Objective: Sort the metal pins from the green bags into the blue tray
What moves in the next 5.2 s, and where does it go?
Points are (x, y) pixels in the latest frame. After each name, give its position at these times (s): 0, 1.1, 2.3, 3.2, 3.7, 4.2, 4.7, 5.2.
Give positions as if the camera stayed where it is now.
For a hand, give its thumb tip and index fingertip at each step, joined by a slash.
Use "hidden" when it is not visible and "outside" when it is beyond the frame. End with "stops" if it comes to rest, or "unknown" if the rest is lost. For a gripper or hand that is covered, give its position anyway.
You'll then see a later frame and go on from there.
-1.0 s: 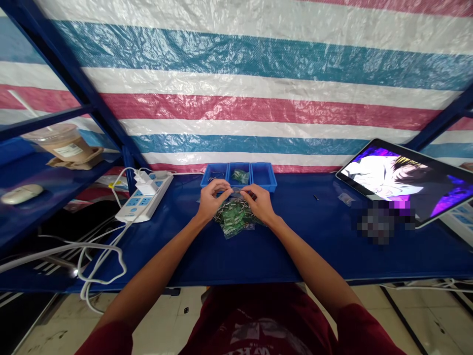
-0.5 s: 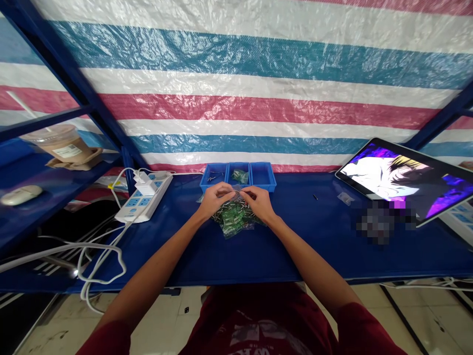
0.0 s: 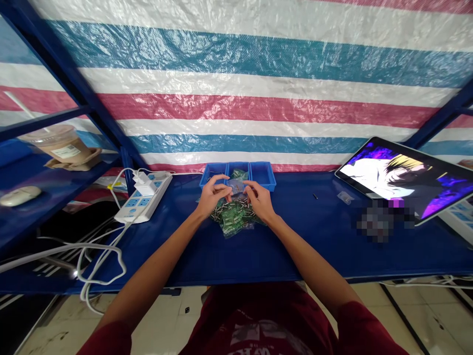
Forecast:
small clear plastic bag: (237, 187) (236, 191) (256, 187) (262, 179) stops
small clear plastic bag: hidden hidden hidden hidden hidden (244, 198) (238, 192) (236, 190)
left hand: (234, 189)/(229, 179) (229, 184)/(232, 192) (240, 199)/(243, 196) (242, 201)/(243, 196) (240, 198)/(241, 197) (240, 199)/(241, 196) (234, 192)/(235, 192) (234, 192)/(226, 190)
right hand: (247, 188)/(241, 186) (244, 189)/(238, 191) (255, 184)/(251, 183) (250, 188)/(245, 189) (249, 189)/(244, 189) (248, 190)/(244, 190) (248, 190)/(243, 190) (241, 192)/(238, 196)

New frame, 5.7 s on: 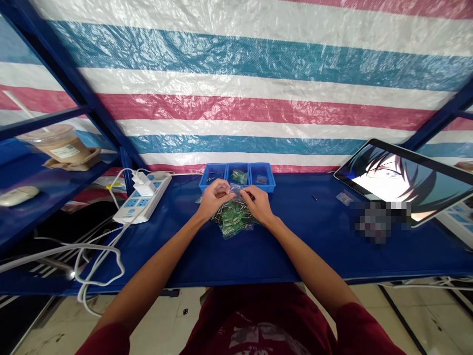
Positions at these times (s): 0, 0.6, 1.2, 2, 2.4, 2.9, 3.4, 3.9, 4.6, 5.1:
left hand: (236, 195)/(229, 189) (236, 195)/(233, 195) (236, 196)/(236, 197) (233, 195)/(233, 196) (233, 191)/(234, 190) (233, 191)/(235, 193) (234, 193)/(233, 191) (228, 185)/(233, 185) (234, 193)/(233, 181) (235, 192)/(233, 193)
right hand: (242, 192)/(238, 196) (241, 193)/(238, 197) (236, 197)/(243, 204) (236, 198)/(235, 200) (241, 197)/(234, 189) (239, 195)/(238, 197) (243, 194)/(235, 186) (240, 194)/(237, 195) (243, 196)/(235, 188) (244, 191)/(238, 191)

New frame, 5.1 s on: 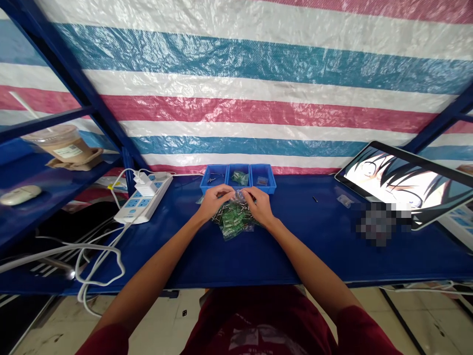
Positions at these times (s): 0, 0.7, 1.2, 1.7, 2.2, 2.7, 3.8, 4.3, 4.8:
small clear plastic bag: (239, 196) (236, 197) (237, 197) (245, 190) (262, 180) stops
metal pin: hidden hidden hidden hidden hidden (241, 203) (238, 196) (235, 196) (236, 191)
left hand: (235, 194)/(234, 194) (229, 187)/(231, 190) (228, 188)/(230, 190) (229, 189)/(231, 191) (237, 202)/(237, 202) (236, 199)/(236, 200) (234, 195)/(232, 197) (232, 194)/(230, 199) (231, 191)/(231, 192)
right hand: (245, 192)/(239, 192) (240, 196)/(240, 199) (241, 195)/(241, 200) (250, 187)/(251, 191) (250, 195)/(247, 196) (243, 203)/(244, 206) (243, 192)/(242, 196) (240, 196)/(237, 198) (242, 193)/(240, 197)

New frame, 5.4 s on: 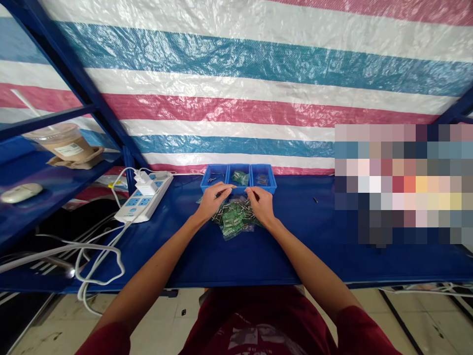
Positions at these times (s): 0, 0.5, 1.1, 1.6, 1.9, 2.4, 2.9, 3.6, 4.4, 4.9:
metal pin: (239, 188) (231, 197) (236, 191) (231, 193) (239, 193) (234, 194) (220, 178) hidden hidden hidden
left hand: (232, 190)/(236, 189) (232, 190)/(232, 188) (235, 193)/(234, 191) (232, 190)/(232, 192) (235, 194)/(236, 194) (233, 191)/(235, 190) (217, 177)/(217, 186) (232, 202)/(229, 203) (236, 198)/(237, 199) (233, 191)/(233, 191)
right hand: (247, 188)/(243, 195) (236, 199)/(235, 202) (242, 193)/(239, 198) (246, 189)/(242, 196) (244, 192)/(241, 191) (238, 196)/(238, 199) (246, 190)/(241, 192) (245, 193)/(240, 195) (243, 193)/(239, 193) (239, 197)/(237, 198)

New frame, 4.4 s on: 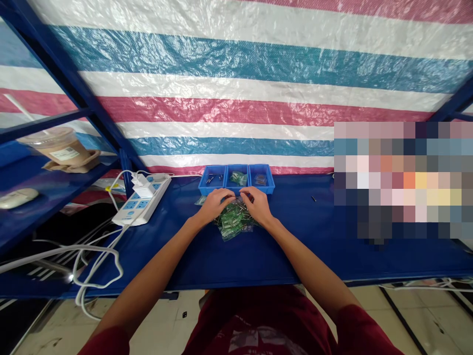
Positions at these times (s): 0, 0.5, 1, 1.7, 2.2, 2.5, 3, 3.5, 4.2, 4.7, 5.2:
left hand: (235, 198)/(235, 200) (232, 191)/(231, 192) (233, 194)/(232, 194) (230, 191)/(231, 194) (233, 194)/(233, 193) (229, 189)/(226, 192) (233, 194)/(234, 189) (235, 194)/(234, 186) (230, 190)/(227, 200) (229, 188)/(229, 188) (231, 194)/(234, 190)
right hand: (241, 194)/(238, 194) (237, 197)/(236, 198) (241, 193)/(240, 201) (242, 194)/(237, 190) (242, 193)/(239, 183) (245, 191)/(241, 184) (246, 190)/(240, 189) (235, 199)/(234, 200) (237, 196)/(236, 199) (240, 193)/(236, 197) (244, 191)/(239, 192)

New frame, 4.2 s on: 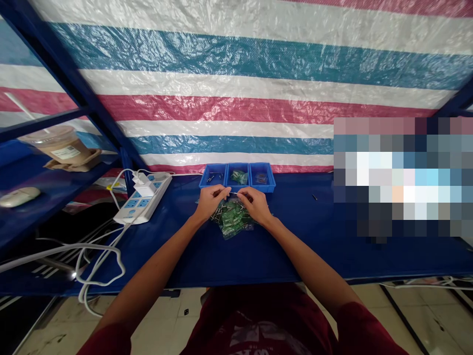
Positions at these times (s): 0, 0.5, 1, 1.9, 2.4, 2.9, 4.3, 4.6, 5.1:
metal pin: (233, 193) (234, 190) (238, 188) (227, 180) hidden hidden hidden hidden hidden
left hand: (231, 189)/(227, 198) (229, 186)/(230, 187) (232, 192)/(235, 189) (223, 180)/(220, 193) (227, 192)/(228, 182) (225, 230)/(222, 198) (231, 211)/(229, 195) (227, 206)/(226, 193) (231, 186)/(227, 189)
right hand: (238, 194)/(237, 197) (241, 192)/(237, 196) (244, 189)/(240, 190) (245, 188)/(242, 183) (241, 199)/(242, 194) (240, 233)/(242, 198) (237, 215)/(240, 194) (241, 210)/(242, 193) (245, 182)/(241, 182)

